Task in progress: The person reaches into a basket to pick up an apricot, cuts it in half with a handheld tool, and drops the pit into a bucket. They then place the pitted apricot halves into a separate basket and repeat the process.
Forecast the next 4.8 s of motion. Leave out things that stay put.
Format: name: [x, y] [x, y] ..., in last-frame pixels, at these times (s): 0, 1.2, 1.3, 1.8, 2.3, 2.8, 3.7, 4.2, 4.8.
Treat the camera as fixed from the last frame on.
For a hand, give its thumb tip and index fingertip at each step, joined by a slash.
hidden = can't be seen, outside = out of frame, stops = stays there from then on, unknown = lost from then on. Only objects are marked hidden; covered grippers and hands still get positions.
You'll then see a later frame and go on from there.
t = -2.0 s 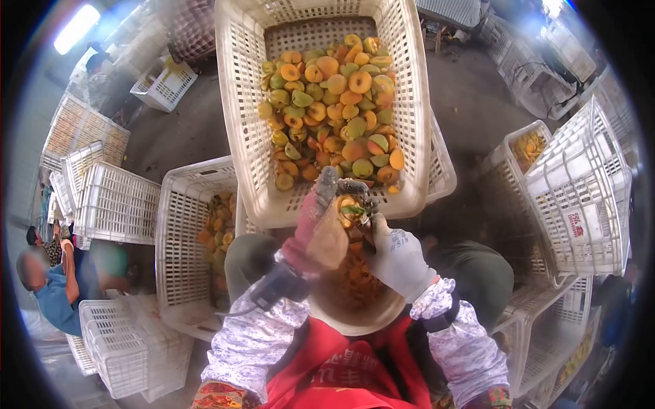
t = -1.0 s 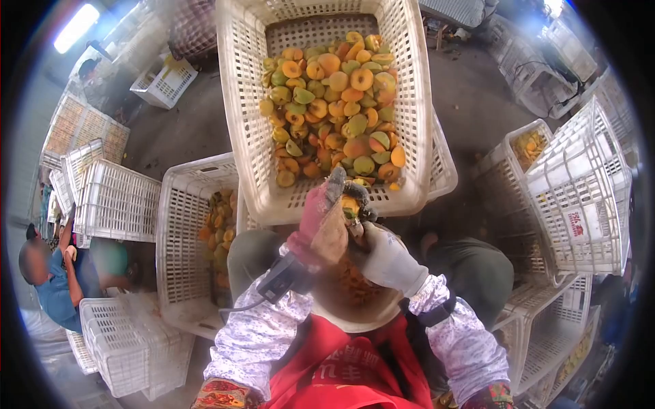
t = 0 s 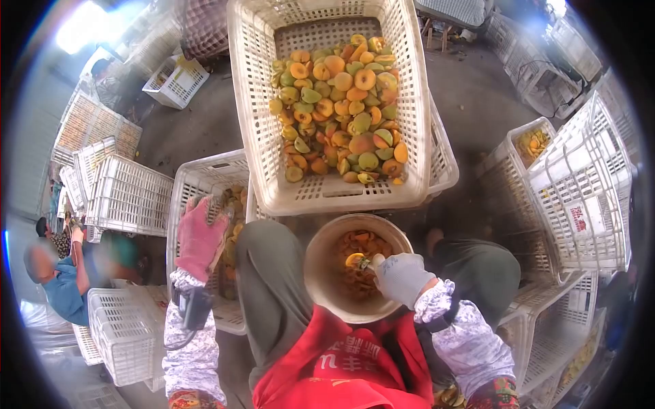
metal loop pitting tool with wooden handle: [368, 264] [371, 230] [372, 232] [357, 235] [353, 242] [370, 278] [393, 215] [374, 219] [364, 235]
apricot half: hidden hidden hidden hidden hidden hidden [350, 164] [355, 204] [351, 216]
left hand: [222, 211]/[217, 199] [349, 220]/[354, 201] [342, 205]/[363, 204] [340, 179]/[371, 197] [330, 188]/[361, 210] [210, 221]/[198, 204] [336, 167]/[348, 153] [359, 208]/[371, 192] [335, 189]/[355, 197]
right hand: [379, 275]/[383, 266] [377, 252]/[382, 233] [376, 250]/[380, 228] [355, 268]/[349, 253] [356, 263]/[363, 283] [377, 292]/[387, 280] [392, 231]/[401, 223] [380, 245]/[383, 225] [366, 254]/[365, 234]

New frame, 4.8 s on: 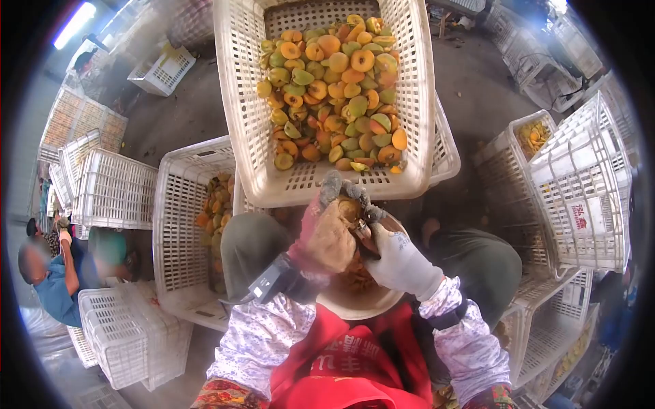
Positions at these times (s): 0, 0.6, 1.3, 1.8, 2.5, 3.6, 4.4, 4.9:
metal loop pitting tool with wooden handle: [362, 230] [356, 238] [352, 248] [369, 252] [383, 205] hidden hidden hidden
white plastic crate of unpitted apricot halves: [326, 81] [326, 81] [326, 81] [326, 81] [326, 81] [331, 60] [337, 62] [328, 61]
apricot half: [349, 211] [349, 218] [319, 195] hidden hidden hidden hidden hidden
left hand: [332, 180]/[353, 189] [341, 179]/[360, 200] [306, 161]/[333, 176] [179, 214]/[187, 205] [233, 114]/[230, 103] [311, 154]/[326, 163] [289, 141]/[303, 147] [290, 178]/[305, 182]
right hand: [365, 251]/[363, 229] [355, 275]/[350, 275] [352, 277]/[357, 275] [377, 271]/[385, 258] [384, 222]/[389, 205] outside outside outside

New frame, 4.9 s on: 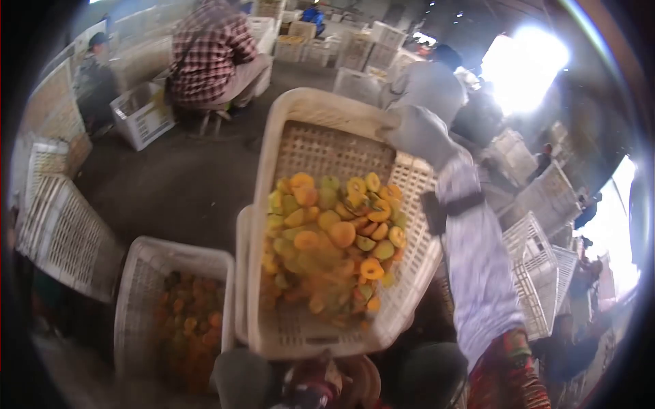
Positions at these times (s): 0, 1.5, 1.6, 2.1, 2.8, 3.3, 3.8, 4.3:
metal loop pitting tool with wooden handle: hidden [331, 350] [331, 345] [347, 363] [411, 374] [421, 387] [391, 408] outside
white plastic crate of unpitted apricot halves: [338, 220] [330, 209] [330, 209] [338, 216] stops
apricot half: hidden hidden hidden hidden hidden hidden [347, 335] outside
left hand: [296, 316]/[305, 319] [320, 327]/[320, 326] [324, 324]/[324, 325] [332, 347]/[339, 345] [350, 307]/[343, 284] [350, 310]/[351, 294] [350, 338]/[352, 313] outside
right hand: [382, 131]/[383, 124] [367, 115]/[374, 100] [372, 119]/[377, 101] [351, 373]/[348, 360] [404, 394]/[401, 383] [419, 404]/[421, 386] outside outside

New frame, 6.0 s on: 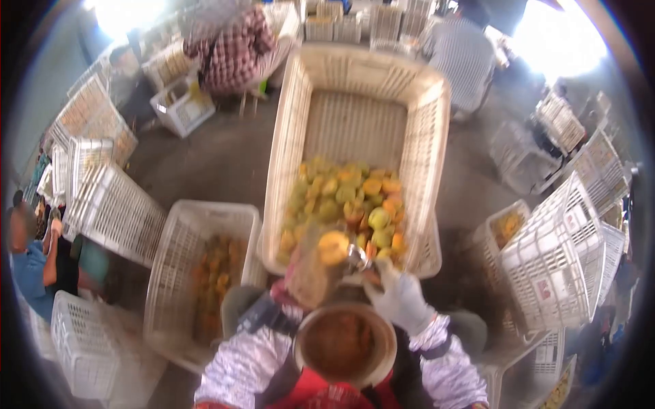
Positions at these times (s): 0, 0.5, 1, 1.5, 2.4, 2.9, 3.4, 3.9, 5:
metal loop pitting tool with wooden handle: [366, 266] [359, 270] [355, 269] [344, 285] [376, 331] [365, 337] [380, 318] [359, 287] [340, 297]
apricot half: [334, 247] [341, 257] [342, 261] [338, 266] [341, 324] hidden hidden hidden hidden
left hand: [342, 272]/[345, 254] [349, 266]/[356, 244] [342, 266]/[346, 244] [323, 249]/[345, 252] [340, 308]/[348, 309] [205, 260]/[192, 243] [315, 260]/[297, 245] [332, 282]/[329, 261] [311, 257]/[331, 264]
right hand: [369, 280]/[375, 264] [371, 279]/[373, 269] [366, 283]/[367, 272] [351, 298]/[355, 285] [384, 337]/[387, 329] [372, 346]/[375, 337] [387, 326]/[393, 316] [365, 299]/[372, 288] [341, 316]/[342, 297]

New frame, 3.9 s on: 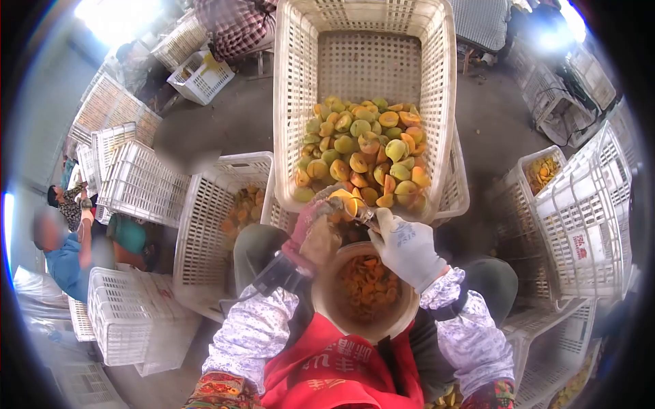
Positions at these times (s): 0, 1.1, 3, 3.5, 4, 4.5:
metal loop pitting tool with wooden handle: [368, 218] [351, 231] [374, 292] [392, 251] [366, 208] [363, 211]
apricot half: [345, 203] [335, 212] [245, 214] hidden hidden hidden
left hand: [341, 214]/[338, 192] [316, 187]/[337, 194] [240, 205]/[240, 193] [343, 173]/[329, 162] [335, 188]/[342, 174] [345, 207]/[351, 187]
right hand: [375, 232]/[383, 220] [352, 252]/[353, 231] [386, 300]/[389, 295] [401, 262]/[406, 253] [373, 225]/[382, 215] [369, 232]/[373, 207]

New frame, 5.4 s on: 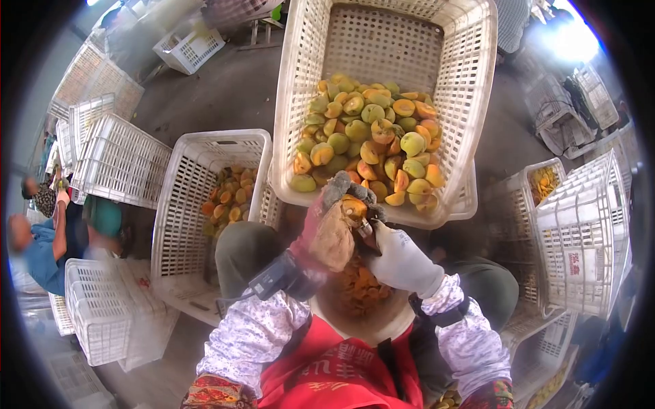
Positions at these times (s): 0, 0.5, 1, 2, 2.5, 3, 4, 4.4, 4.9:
metal loop pitting tool with wooden handle: [365, 231] [366, 240] [376, 272] [382, 273] [380, 216] [369, 215] hidden hidden hidden
apricot half: [353, 210] [363, 224] [376, 250] hidden hidden hidden hidden hidden hidden
apricot half: hidden hidden hidden hidden [365, 204] [360, 202] [360, 214] [359, 218] [364, 219]
left hand: [334, 179]/[357, 192] [354, 190]/[374, 211] [380, 220]/[388, 243] [330, 158]/[326, 142] [353, 200]/[371, 179] [340, 177]/[361, 183] [360, 194]/[365, 199] [358, 198]/[368, 202] [363, 188]/[371, 208]
right hand: [362, 251]/[364, 227] [368, 271]/[370, 278] [372, 300]/[371, 302] [390, 286]/[399, 278] [379, 240]/[392, 223] [374, 242]/[381, 222] [355, 253]/[349, 246] [358, 243]/[353, 238] [349, 247]/[343, 246]

